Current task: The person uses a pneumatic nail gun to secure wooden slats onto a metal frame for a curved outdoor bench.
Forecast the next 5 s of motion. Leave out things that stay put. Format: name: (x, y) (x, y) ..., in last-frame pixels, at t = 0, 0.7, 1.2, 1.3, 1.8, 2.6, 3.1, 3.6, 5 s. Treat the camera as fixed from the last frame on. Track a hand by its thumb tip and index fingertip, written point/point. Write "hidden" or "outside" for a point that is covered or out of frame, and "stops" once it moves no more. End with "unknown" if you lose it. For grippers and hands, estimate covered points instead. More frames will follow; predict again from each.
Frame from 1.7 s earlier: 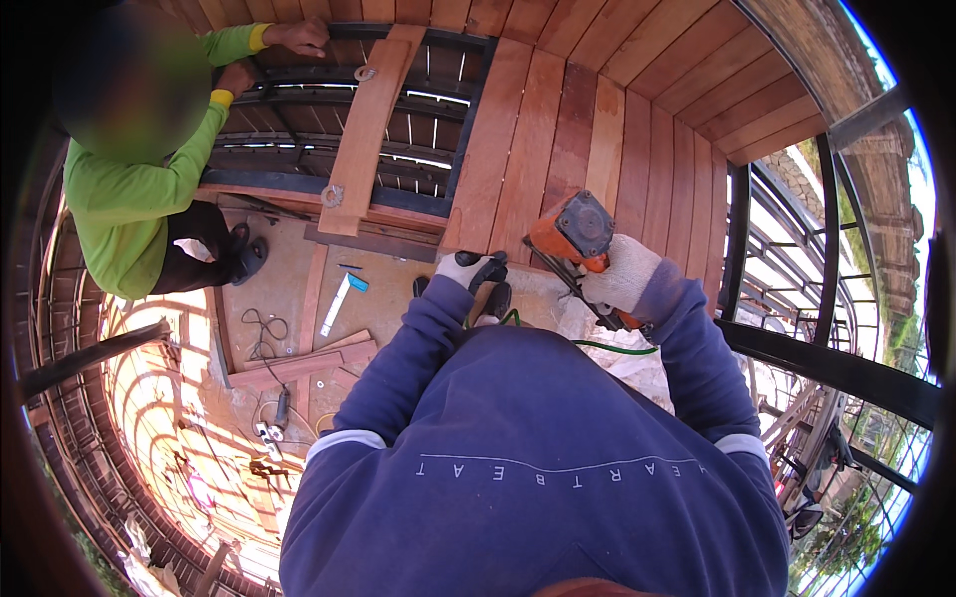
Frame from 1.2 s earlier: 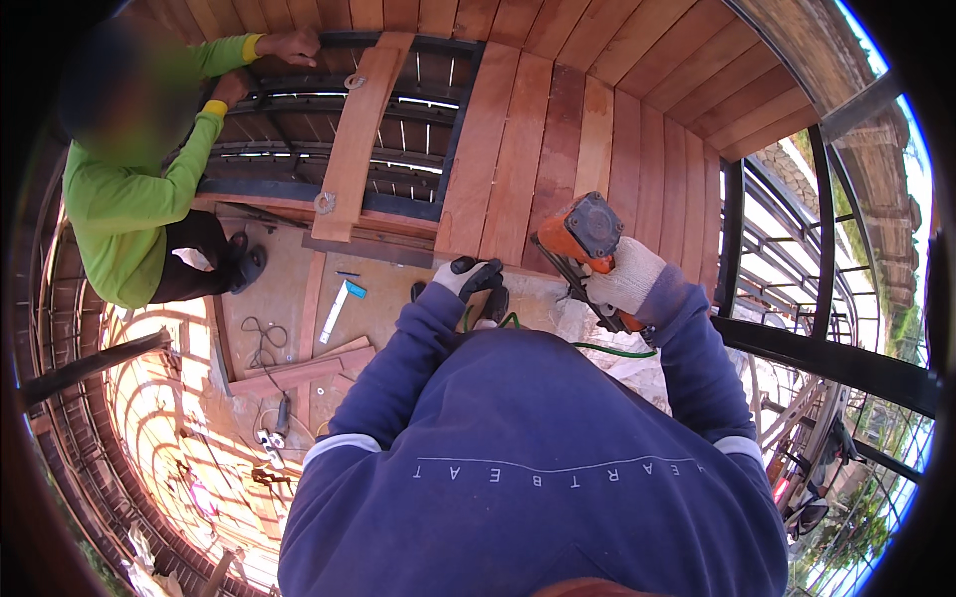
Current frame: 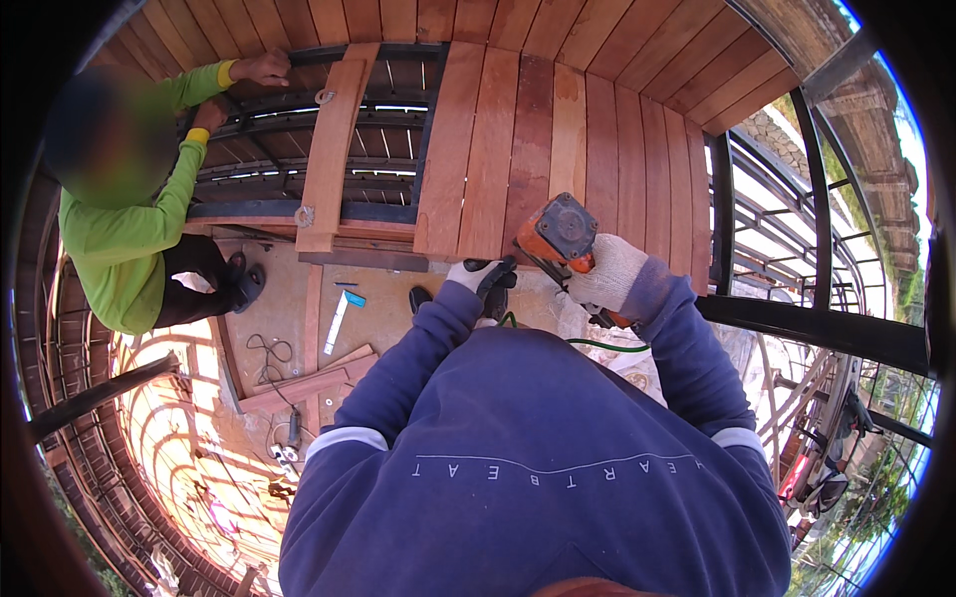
orange pneumatic nail gun: (560, 242) (625, 258) (617, 256) (617, 255) (565, 246) (555, 240) (556, 238) (631, 281) (572, 400)
left hand: (501, 264)/(509, 263) (486, 262)/(489, 261) (475, 288)/(480, 280) (482, 286)/(488, 280) (496, 263)/(501, 261) (497, 260)/(501, 264) (496, 260)/(500, 262) (425, 255)/(438, 253) (395, 339)/(403, 329)
right hand: (570, 286)/(571, 271) (621, 301)/(620, 282) (612, 291)/(613, 280) (612, 293)/(610, 277) (573, 282)/(576, 270) (571, 281)/(570, 265) (571, 278)/(571, 263) (620, 313)/(622, 303) (554, 429)/(555, 414)

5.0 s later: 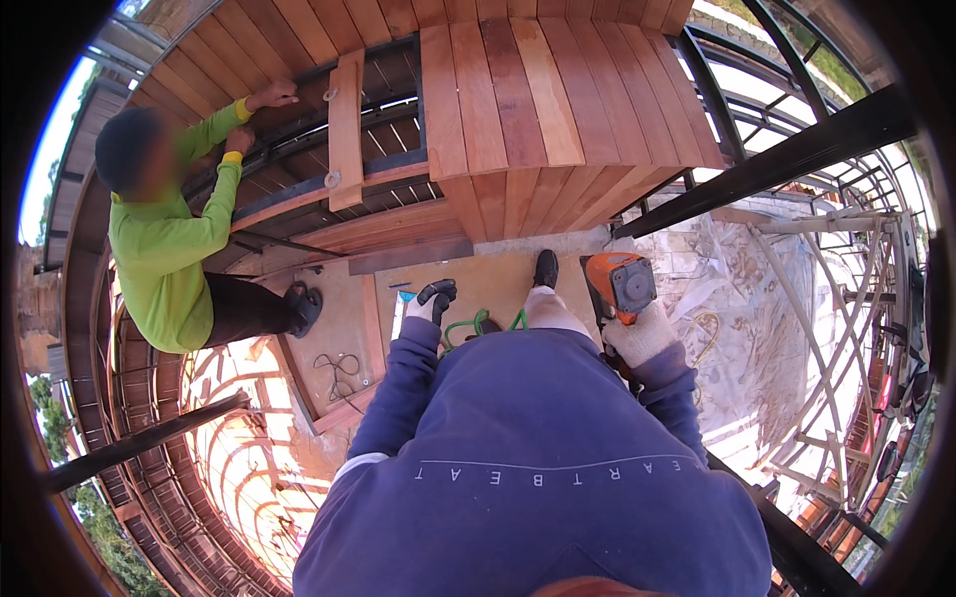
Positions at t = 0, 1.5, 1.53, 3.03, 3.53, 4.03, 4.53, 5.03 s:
orange pneumatic nail gun: (620, 288) (581, 143) (579, 142) (542, 128) (539, 126) (565, 123) (567, 123) (613, 126)
left hand: (442, 291)/(449, 281) (514, 192)/(519, 189) (514, 191)/(520, 189) (513, 189)/(518, 192) (512, 188)/(517, 191) (513, 188)/(515, 188) (512, 187)/(513, 188) (535, 183)/(544, 189)
right hand: (610, 323)/(608, 310) (593, 172)/(596, 167) (591, 171)/(594, 167) (573, 150)/(574, 146) (574, 146)/(575, 145) (592, 145)/(589, 145) (595, 144)/(596, 144) (635, 155)/(628, 153)

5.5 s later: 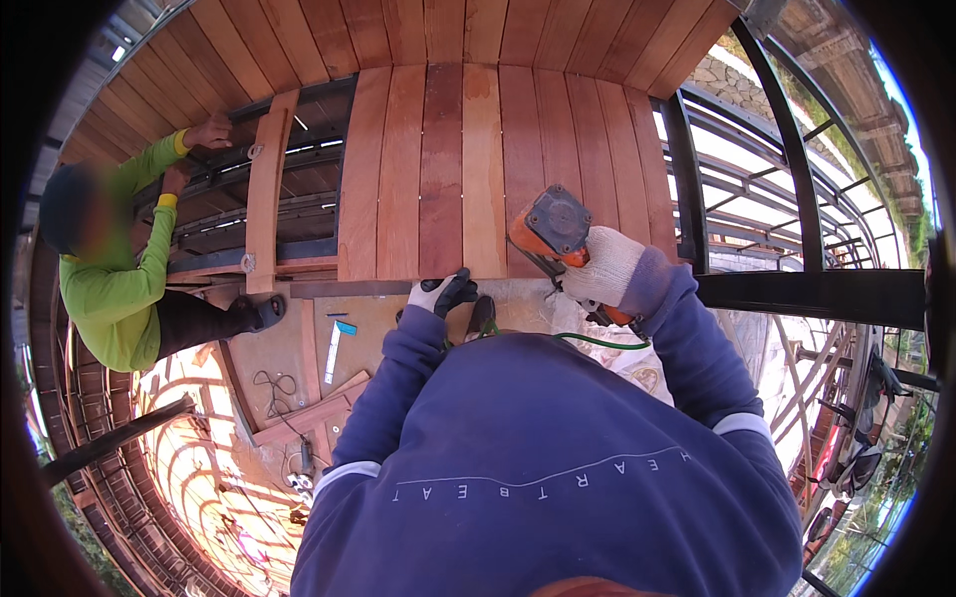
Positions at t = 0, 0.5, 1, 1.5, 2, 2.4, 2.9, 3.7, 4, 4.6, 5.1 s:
orange pneumatic nail gun: (551, 234) (546, 242) (538, 247) (543, 245) (512, 241) (510, 234) (587, 240) (604, 297) (613, 263) (607, 251) (592, 249)
left hand: (461, 273)/(463, 275) (455, 273)/(456, 274) (457, 273)/(459, 276) (463, 272)/(469, 271) (469, 269)/(471, 270) (473, 269)/(472, 268) (489, 295)/(482, 272) (496, 280)/(504, 279) (506, 277)/(508, 272) stops
right hand: (562, 283)/(564, 269) (559, 291)/(566, 279) (556, 295)/(559, 284) (566, 285)/(567, 278) (538, 284)/(542, 274) (534, 277)/(536, 265) (590, 289)/(585, 267) (600, 345)/(602, 322) (617, 305)/(616, 287) (612, 291)/(613, 281) (603, 289)/(607, 281)

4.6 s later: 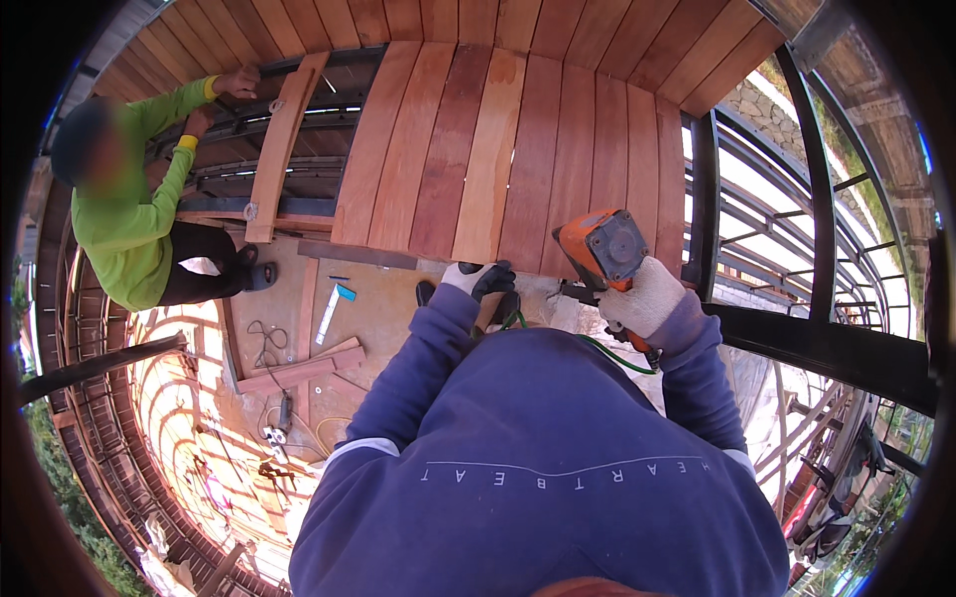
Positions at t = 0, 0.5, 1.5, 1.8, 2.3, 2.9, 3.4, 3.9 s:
orange pneumatic nail gun: (602, 257) (587, 252) (583, 249) (584, 249) (585, 222) (548, 234) (571, 230) (656, 281)
left hand: (496, 263)/(502, 263) (497, 266)/(503, 266) (498, 265)/(507, 264) (500, 264)/(508, 263) (499, 256)/(508, 256) (500, 257)/(508, 260) (500, 277)/(508, 270) (521, 264)/(527, 265)
right hand: (599, 299)/(603, 290) (590, 296)/(597, 288) (597, 292)/(603, 284) (601, 289)/(602, 278) (601, 272)/(595, 255) (571, 276)/(575, 270) (588, 275)/(588, 265) (647, 323)/(652, 301)

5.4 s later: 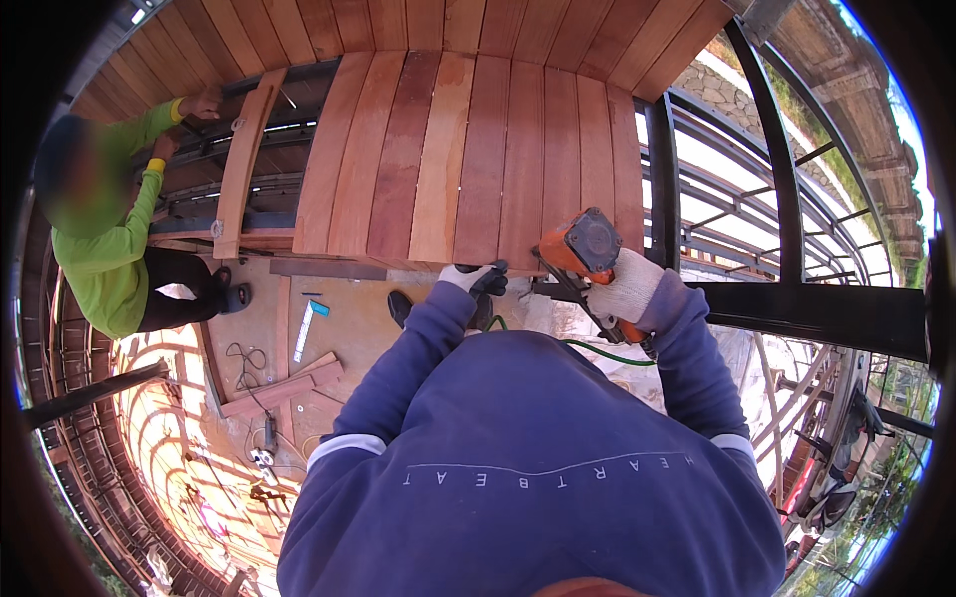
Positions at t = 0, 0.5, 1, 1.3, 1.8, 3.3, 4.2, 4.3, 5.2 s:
orange pneumatic nail gun: (581, 254) (572, 247) (550, 240) (551, 238) (622, 251) (613, 268) (591, 249) (592, 248) (632, 368)
left hand: (491, 264)/(497, 264) (499, 264)/(502, 262) (496, 262)/(501, 260) (498, 263)/(503, 261) (510, 276)/(519, 275) (528, 272)/(529, 274) (530, 266)/(535, 269) (531, 268)/(534, 269) (522, 258)/(528, 257)
right hand: (588, 299)/(590, 287) (587, 289)/(590, 282) (569, 283)/(570, 276) (572, 280)/(573, 274) (621, 299)/(615, 280) (613, 308)/(613, 302) (601, 297)/(602, 292) (602, 298)/(604, 293) (610, 408)/(616, 388)

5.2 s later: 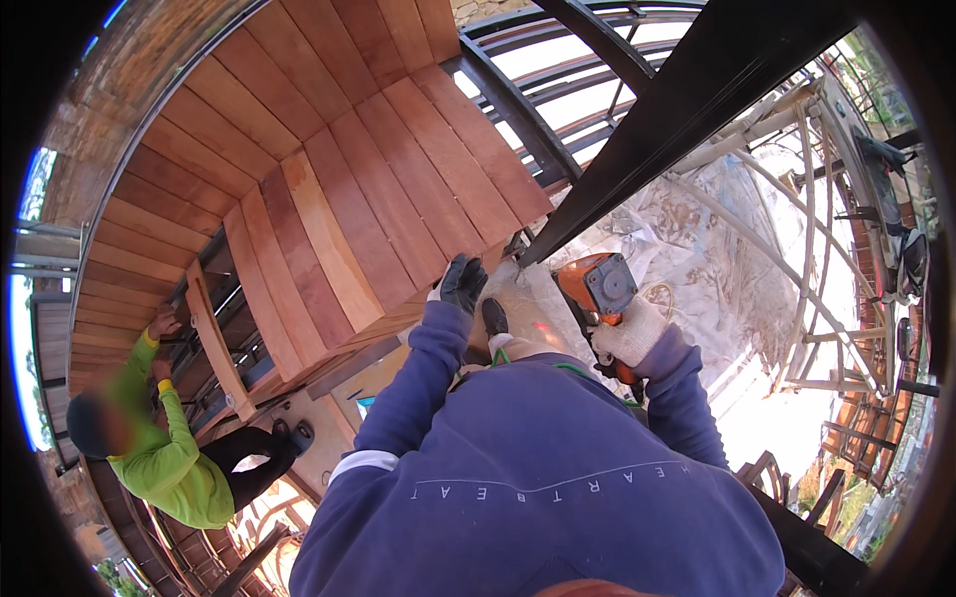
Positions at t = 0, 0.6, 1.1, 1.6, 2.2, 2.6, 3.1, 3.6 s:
orange pneumatic nail gun: (596, 290) (594, 247) (561, 217) (524, 209) (522, 214) (526, 213) (539, 202) (549, 203)
left hand: (454, 264)/(461, 258) (483, 249)/(487, 245) (505, 258)/(493, 246) (501, 248)/(504, 251) stops
right hand: (596, 339)/(596, 317) (603, 287)/(597, 276) (576, 256)/(564, 239) (550, 248)/(543, 236) (543, 246)/(545, 237) (546, 245)/(549, 237) (557, 241)/(560, 237) (569, 242)/(567, 238)

